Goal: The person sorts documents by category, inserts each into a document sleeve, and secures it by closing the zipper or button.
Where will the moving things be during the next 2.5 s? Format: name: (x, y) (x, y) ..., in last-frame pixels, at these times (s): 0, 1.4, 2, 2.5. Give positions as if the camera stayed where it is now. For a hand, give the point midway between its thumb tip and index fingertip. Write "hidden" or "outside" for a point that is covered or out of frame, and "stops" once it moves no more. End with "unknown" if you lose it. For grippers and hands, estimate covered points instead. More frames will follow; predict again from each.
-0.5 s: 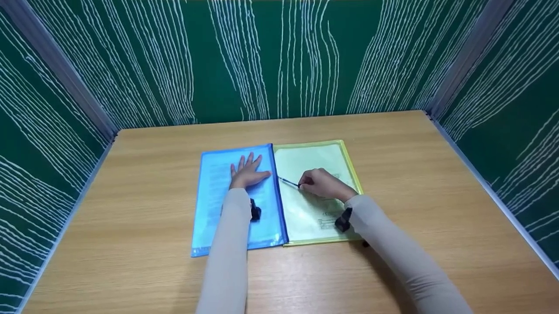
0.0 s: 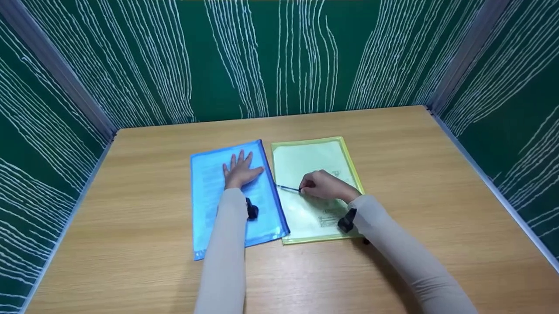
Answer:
right hand: (312, 190) (320, 213) (326, 227) (342, 230)

